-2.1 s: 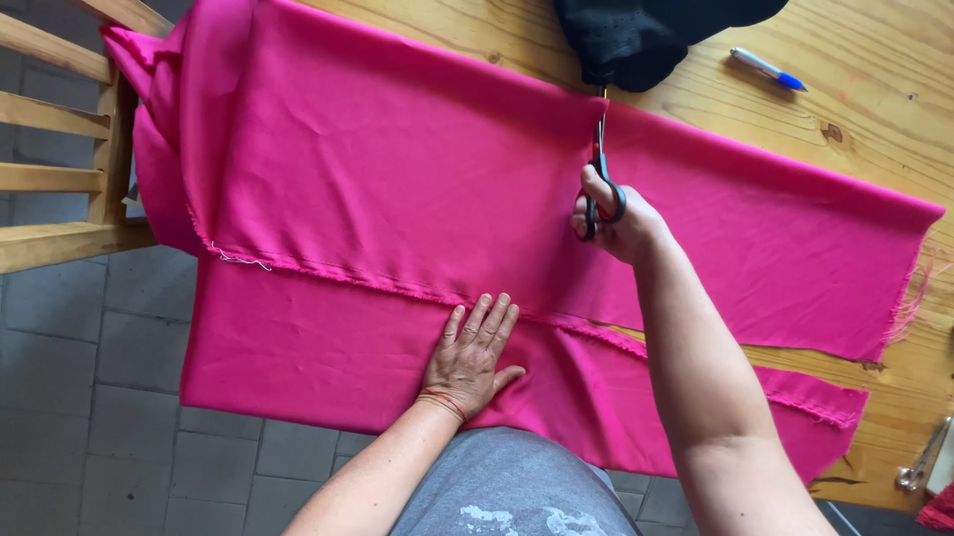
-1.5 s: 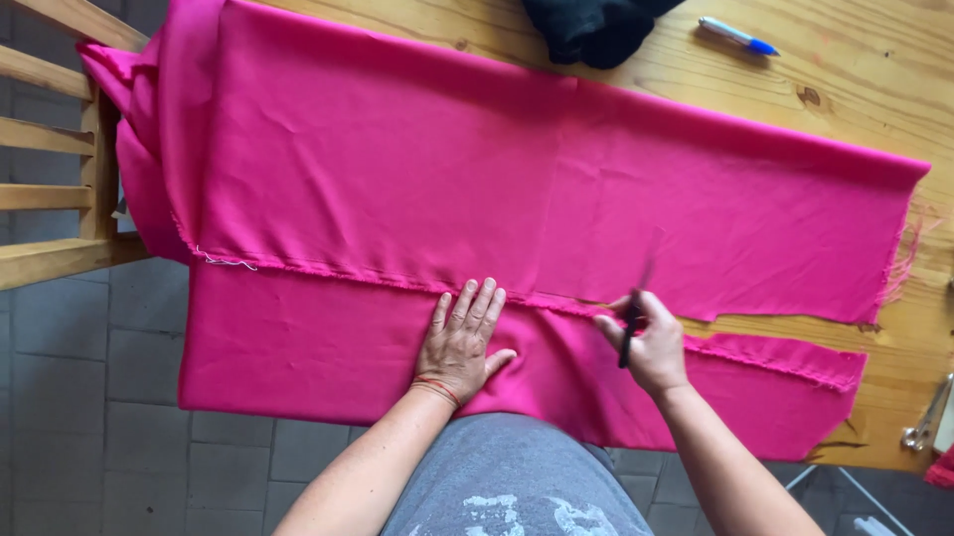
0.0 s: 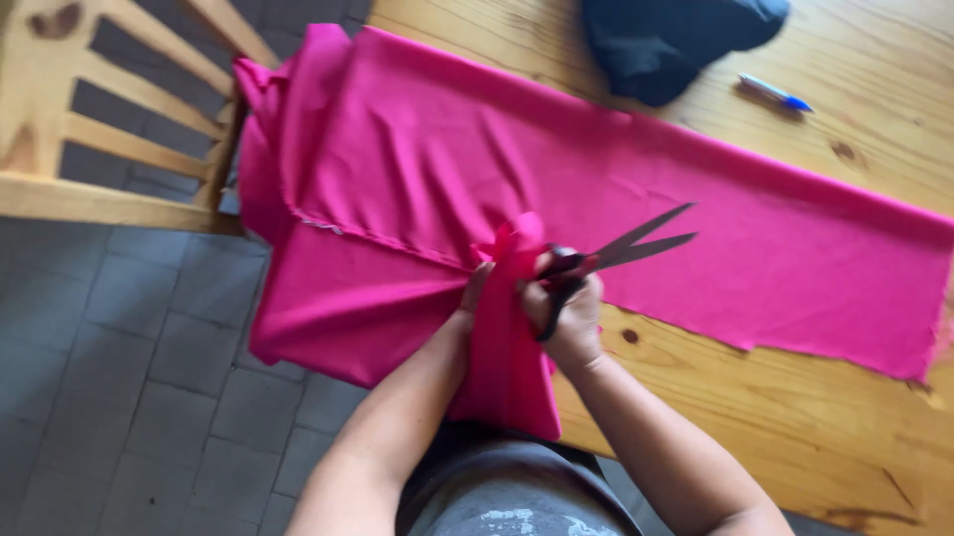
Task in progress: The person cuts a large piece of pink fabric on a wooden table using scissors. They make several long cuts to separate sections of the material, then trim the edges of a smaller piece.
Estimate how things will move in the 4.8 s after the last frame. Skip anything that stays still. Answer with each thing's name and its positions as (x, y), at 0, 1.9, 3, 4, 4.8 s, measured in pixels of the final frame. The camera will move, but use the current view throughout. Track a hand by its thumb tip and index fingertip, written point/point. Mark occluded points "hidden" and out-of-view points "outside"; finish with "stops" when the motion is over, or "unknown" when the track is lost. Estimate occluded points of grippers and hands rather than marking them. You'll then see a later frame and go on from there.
black-handled scissors: (584, 265) (776, 481) (894, 492) (851, 442) (831, 403)
right hand: (494, 293)/(503, 274) (727, 461)/(743, 461) (870, 493)/(878, 533) (832, 454)/(837, 480) (815, 396)/(788, 420)

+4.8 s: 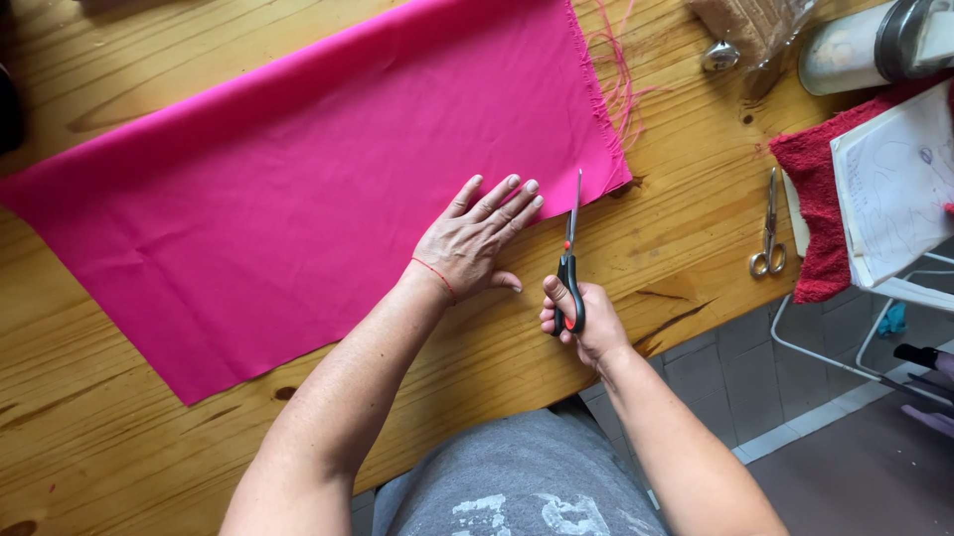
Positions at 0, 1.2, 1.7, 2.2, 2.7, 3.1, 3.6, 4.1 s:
black-handled scissors: (569, 261) (573, 261) (573, 255) (573, 249) (575, 236) (576, 228) (577, 222) (579, 213)
right hand: (546, 272)/(546, 303) (547, 273)/(555, 306) (548, 268)/(557, 302) (548, 266)/(559, 298) (550, 252)/(563, 286) (553, 244)/(564, 278) (555, 240)/(567, 274) (557, 232)/(572, 265)

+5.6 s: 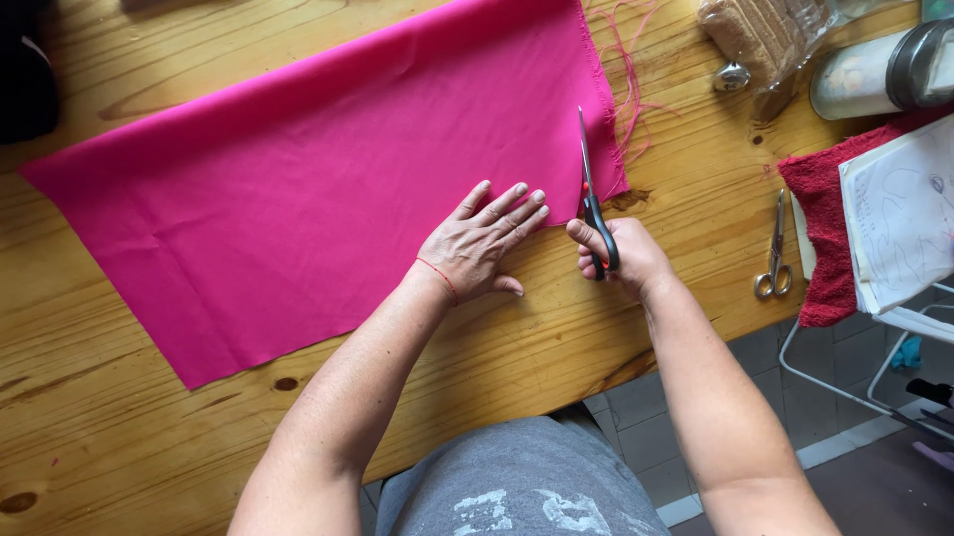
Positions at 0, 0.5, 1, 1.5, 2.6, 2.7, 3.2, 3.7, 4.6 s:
black-handled scissors: (590, 198) (593, 193) (593, 186) (592, 174) (590, 154) (590, 154) (590, 145) (592, 142) (613, 133)
right hand: (565, 218)/(581, 251) (567, 213)/(584, 244) (566, 207)/(584, 236) (565, 196)/(584, 226) (565, 176)/(585, 208) (565, 177)/(586, 208) (565, 168)/(585, 200) (566, 165)/(586, 198) (593, 178)/(625, 191)

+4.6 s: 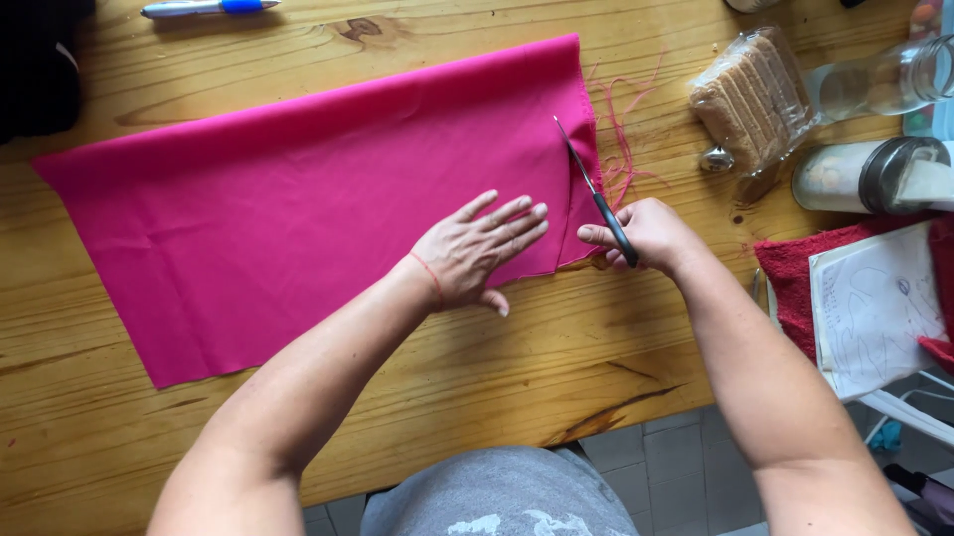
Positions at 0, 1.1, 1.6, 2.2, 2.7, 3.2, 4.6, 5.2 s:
black-handled scissors: (598, 198) (616, 177) (614, 173) (610, 174) (600, 176) (592, 173) (573, 161) (566, 154)
left hand: (505, 331)/(546, 230) (517, 294)/(555, 202) stops
right hand: (574, 238)/(605, 253) (614, 216)/(651, 216) (634, 208)/(646, 208) (611, 212)/(643, 216) (594, 213)/(632, 219) (579, 211)/(620, 222) (550, 203)/(593, 223) (543, 194)/(579, 221)

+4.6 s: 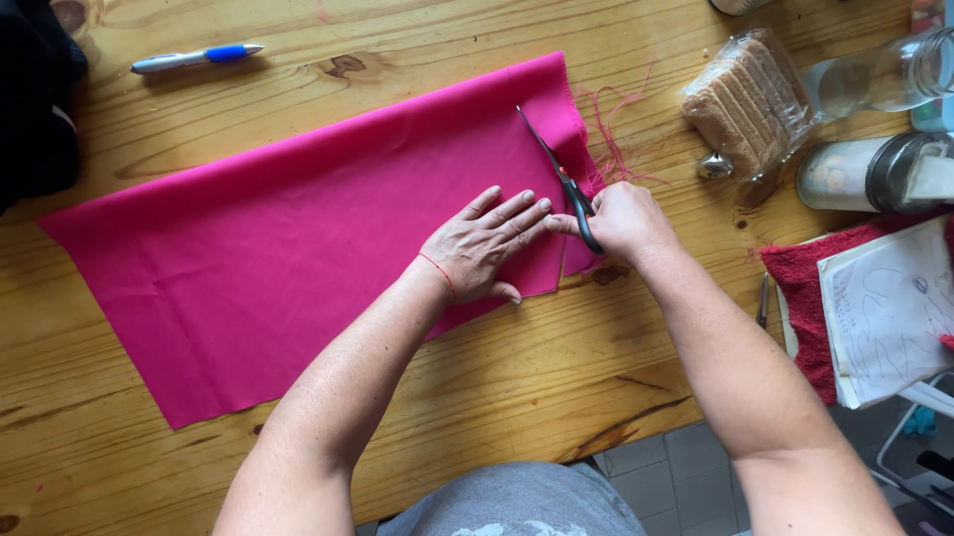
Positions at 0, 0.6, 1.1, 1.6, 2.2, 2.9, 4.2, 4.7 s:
black-handled scissors: (565, 180) (557, 175) (553, 169) (547, 162) (542, 156) (536, 149) (531, 134) (526, 128)
right hand: (545, 224)/(590, 241) (537, 216)/(576, 240) (529, 208)/(565, 235) (524, 204)/(561, 230) (520, 196)/(551, 222) (512, 181)/(539, 210) (503, 167)/(537, 195) (499, 155)/(538, 191)

